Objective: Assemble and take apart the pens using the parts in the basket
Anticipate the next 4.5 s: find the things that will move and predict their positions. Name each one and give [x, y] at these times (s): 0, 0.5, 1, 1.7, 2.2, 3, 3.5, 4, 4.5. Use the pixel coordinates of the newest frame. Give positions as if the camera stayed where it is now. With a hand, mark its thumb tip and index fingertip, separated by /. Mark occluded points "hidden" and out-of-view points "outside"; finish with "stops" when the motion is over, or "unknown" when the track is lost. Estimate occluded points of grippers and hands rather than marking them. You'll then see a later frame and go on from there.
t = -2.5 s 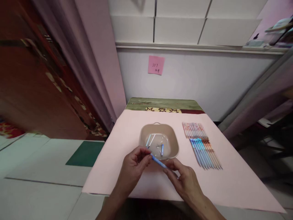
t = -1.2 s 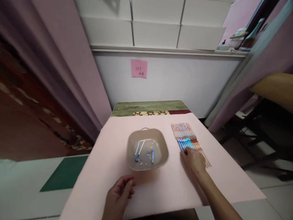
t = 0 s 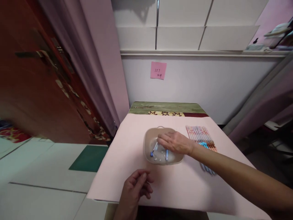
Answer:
pale blue lower pen barrel: [152, 158] [154, 179] [141, 177] [144, 180] [146, 179] [147, 165] [149, 169] [165, 139] [156, 144]
white ink refill: [155, 146] [155, 146] [155, 146] [155, 146] [158, 140] [161, 164] [156, 171] [170, 132] [159, 137]
left hand: [148, 173]/[151, 173] [156, 183]/[156, 184] [145, 180]/[144, 177] [149, 181]/[148, 180] [150, 179]/[149, 175] [146, 164]/[147, 163] [149, 167]/[150, 167] [159, 171]/[161, 172] [157, 177]/[157, 177]
right hand: [162, 142]/[159, 142] [162, 162]/[156, 162] [171, 140]/[168, 141] [156, 143]/[160, 142] [158, 139]/[160, 144] [161, 167]/[159, 163] [154, 175]/[154, 159] [166, 135]/[166, 137] [154, 140]/[156, 140]

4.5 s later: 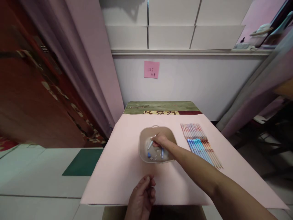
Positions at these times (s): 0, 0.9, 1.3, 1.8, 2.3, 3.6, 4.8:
blue upper pen barrel: [162, 153] [161, 146] [146, 159] [137, 162] [142, 163] [155, 164] [132, 166]
left hand: [152, 177]/[152, 177] [151, 175]/[150, 174] [149, 165]/[150, 161] [135, 162]/[137, 159] [140, 167]/[141, 162] [152, 167]/[153, 165] [133, 166]/[133, 165]
right hand: [149, 140]/[151, 140] [163, 148]/[163, 144] [150, 160]/[152, 160] [169, 138]/[167, 137] [164, 142]/[164, 141] [160, 163]/[157, 162] [153, 150]/[153, 149]

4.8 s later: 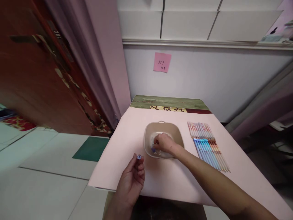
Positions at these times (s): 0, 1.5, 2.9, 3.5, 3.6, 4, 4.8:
blue upper pen barrel: [139, 158] [151, 151] [164, 143] [159, 142] [158, 142] [159, 143] [156, 148]
left hand: [138, 157]/[138, 157] [148, 153]/[151, 150] [170, 145]/[168, 142] [161, 142]/[161, 143] [160, 142]/[161, 142] [160, 143]/[162, 143] [155, 147]/[157, 147]
right hand: [157, 145]/[157, 143] [167, 139]/[166, 140] [172, 143]/[169, 145] [175, 144]/[174, 145] [176, 144]/[174, 144] [177, 144]/[175, 144] [167, 139]/[165, 138]

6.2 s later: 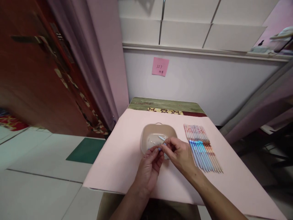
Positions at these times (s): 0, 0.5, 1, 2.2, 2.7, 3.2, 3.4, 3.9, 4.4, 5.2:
pale blue lower pen barrel: [162, 139] [163, 139] [162, 138] [161, 137] [170, 149] [170, 151] [170, 150] [164, 150] [167, 150] [173, 151]
white ink refill: [164, 150] [164, 150] [158, 152] [143, 141] [150, 136] [153, 137] [154, 137] [151, 134] [154, 136] hidden
blue upper pen barrel: [159, 149] [141, 147] [142, 146] [140, 142] [145, 136] [148, 137] [149, 138] [150, 139] [156, 142] [153, 143]
left hand: [158, 151]/[158, 147] [138, 146]/[141, 143] [138, 146]/[140, 142] [138, 142]/[139, 139] [144, 137]/[144, 135] [146, 137]/[146, 134] [148, 139]/[148, 136] [149, 139]/[150, 137] [155, 141]/[156, 139] [153, 140]/[153, 141]
right hand: [161, 146]/[164, 149] [171, 143]/[168, 144] [168, 150]/[167, 150] [166, 138]/[164, 137] [166, 151]/[168, 147] [167, 152]/[169, 149] [165, 152]/[167, 149] [163, 151]/[163, 151] [165, 148]/[164, 151] [172, 153]/[171, 150]

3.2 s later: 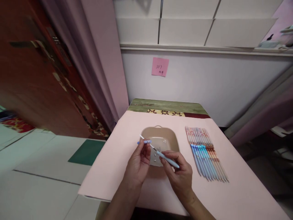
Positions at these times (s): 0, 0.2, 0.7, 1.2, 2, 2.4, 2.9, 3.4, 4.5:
pale blue lower pen barrel: [168, 159] [167, 159] [162, 158] [164, 158] [171, 160] [168, 160] [167, 163] [166, 164] [165, 167]
blue upper pen barrel: [144, 142] [146, 144] [147, 145] [152, 149] [150, 150] [151, 152] [149, 153] [148, 152] [153, 156]
left hand: [143, 143]/[142, 140] [144, 145]/[144, 142] [146, 145]/[147, 143] [151, 148]/[152, 146] [149, 147]/[149, 147] [154, 150]/[154, 150] [154, 152]/[152, 151] [155, 152]/[152, 151] [157, 155]/[154, 154]
right hand: [164, 161]/[166, 158] [163, 160]/[165, 157] [160, 159]/[161, 159] [162, 156]/[162, 159] [170, 162]/[170, 158] [167, 163]/[166, 158] [166, 163]/[165, 160] [165, 166]/[166, 161] [162, 166]/[161, 173]

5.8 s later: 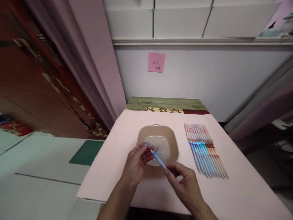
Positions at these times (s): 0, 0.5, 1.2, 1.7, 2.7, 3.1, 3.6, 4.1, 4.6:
pale blue lower pen barrel: [169, 172] [164, 176] [183, 179] [194, 156] [202, 164] [202, 164] hidden hidden hidden
blue upper pen barrel: [158, 159] [156, 161] [176, 160] [189, 146] stops
small blue pen end cap: [149, 145] [146, 148] [174, 150] [189, 141] stops
left hand: [149, 145]/[149, 144] [145, 150]/[144, 149] [163, 173]/[158, 162] [129, 171]/[128, 165] [139, 174]/[139, 169] [139, 173]/[138, 168] [142, 150]/[140, 147] [138, 151]/[133, 145] [140, 147]/[142, 148]
right hand: [167, 170]/[165, 170] [162, 173]/[161, 175] [183, 177]/[182, 175] [196, 158]/[195, 158] [204, 146]/[201, 139] [207, 147]/[203, 140] [182, 153]/[181, 144] [179, 141]/[176, 141] [164, 138]/[162, 139]

